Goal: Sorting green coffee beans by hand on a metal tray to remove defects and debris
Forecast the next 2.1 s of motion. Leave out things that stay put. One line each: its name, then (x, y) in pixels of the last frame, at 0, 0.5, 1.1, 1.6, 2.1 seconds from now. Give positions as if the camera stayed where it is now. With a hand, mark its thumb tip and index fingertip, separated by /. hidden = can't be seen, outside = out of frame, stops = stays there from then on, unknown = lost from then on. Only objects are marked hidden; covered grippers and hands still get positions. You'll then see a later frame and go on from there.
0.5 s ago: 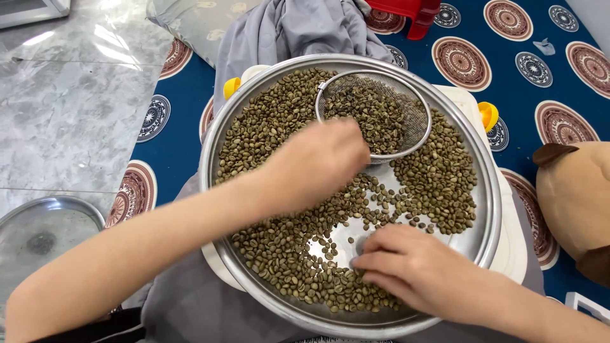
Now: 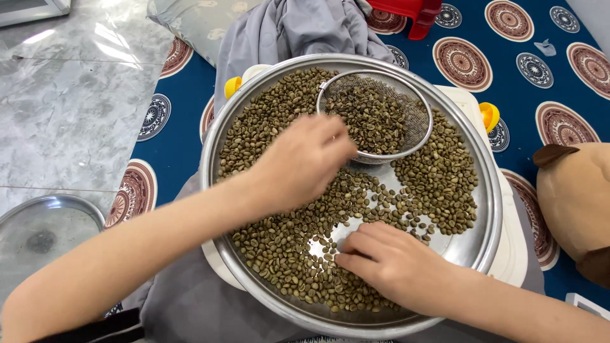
left hand: (338, 148)/(346, 148) (330, 261)/(337, 258) (336, 265)/(333, 259) (334, 250)/(340, 244) (328, 259)/(324, 254)
right hand: (354, 271)/(341, 258) (383, 268)/(370, 259) (373, 266)/(366, 253) (391, 143)/(388, 118) (352, 272)/(345, 258)

